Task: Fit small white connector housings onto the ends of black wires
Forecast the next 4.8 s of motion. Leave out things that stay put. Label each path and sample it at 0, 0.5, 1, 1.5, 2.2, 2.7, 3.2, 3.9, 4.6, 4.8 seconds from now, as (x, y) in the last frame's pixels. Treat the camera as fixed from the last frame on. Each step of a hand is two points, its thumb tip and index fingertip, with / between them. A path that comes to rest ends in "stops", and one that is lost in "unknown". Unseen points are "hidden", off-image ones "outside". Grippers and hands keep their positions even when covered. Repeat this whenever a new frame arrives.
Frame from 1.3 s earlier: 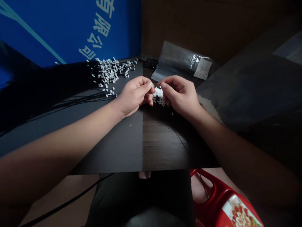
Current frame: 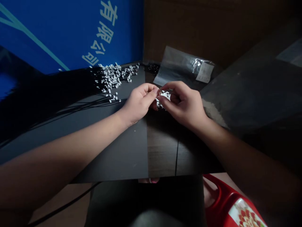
left hand: (159, 87)/(159, 94) (159, 89)/(159, 93) (160, 91)/(161, 94) (160, 92)/(159, 95) (160, 94)/(158, 96) (159, 97)/(157, 98) (160, 96)/(157, 97) (161, 94)/(158, 96) stops
right hand: (160, 98)/(161, 93) (162, 95)/(159, 94) (163, 94)/(159, 93) (163, 94)/(159, 93) (159, 97)/(159, 97) (159, 98)/(160, 100) (161, 98)/(160, 100) (162, 96)/(161, 97) (164, 95)/(163, 96) (163, 95)/(162, 95)

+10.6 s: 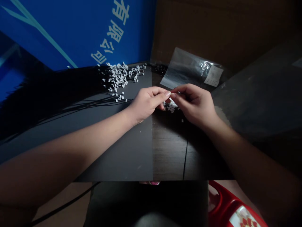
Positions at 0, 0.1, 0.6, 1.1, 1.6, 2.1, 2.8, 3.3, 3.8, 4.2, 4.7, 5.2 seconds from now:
small white connector housing: (170, 93) (170, 93) (170, 93) (171, 93) (169, 95) (170, 93) (168, 96) (164, 91) (164, 91) (164, 92) (166, 94) (165, 96)
left hand: (173, 94)/(171, 99) (173, 93)/(170, 99) (172, 93)/(171, 99) (174, 92)/(171, 97) (171, 95)/(170, 98) (174, 94)/(171, 98) (171, 96)/(169, 99) (165, 88)/(163, 93) (164, 88)/(163, 92) (165, 90)/(164, 93) (167, 93)/(166, 96) (166, 93)/(164, 99)
right hand: (170, 96)/(170, 96) (171, 96)/(170, 96) (171, 97)/(170, 96) (167, 99)/(171, 96) (168, 99)/(171, 97) (169, 99)/(171, 96) (168, 100)/(172, 98) (174, 94)/(173, 101) (169, 95)/(170, 96) (168, 97)/(173, 94) (163, 99)/(174, 96) (161, 102)/(167, 100)

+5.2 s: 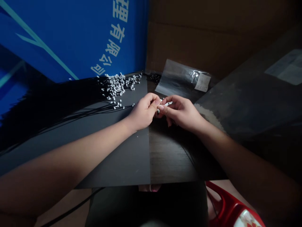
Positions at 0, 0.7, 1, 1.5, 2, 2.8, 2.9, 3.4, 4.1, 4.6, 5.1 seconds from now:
right hand: (155, 108)/(162, 106) (160, 104)/(163, 109) (159, 102)/(163, 108) (159, 103)/(165, 109) (158, 103)/(166, 111) (157, 102)/(166, 111) (157, 102)/(166, 111) (156, 103)/(166, 111) (162, 103)/(169, 110) (164, 104)/(169, 108) (165, 104)/(169, 108)

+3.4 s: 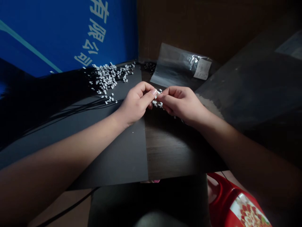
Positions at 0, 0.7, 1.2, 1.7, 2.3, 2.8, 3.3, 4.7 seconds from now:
right hand: (150, 95)/(162, 103) (158, 95)/(165, 102) (160, 96)/(165, 100) (160, 96)/(165, 100) (160, 96)/(165, 101) (159, 97)/(164, 101) (157, 97)/(163, 99) (159, 98)/(162, 100)

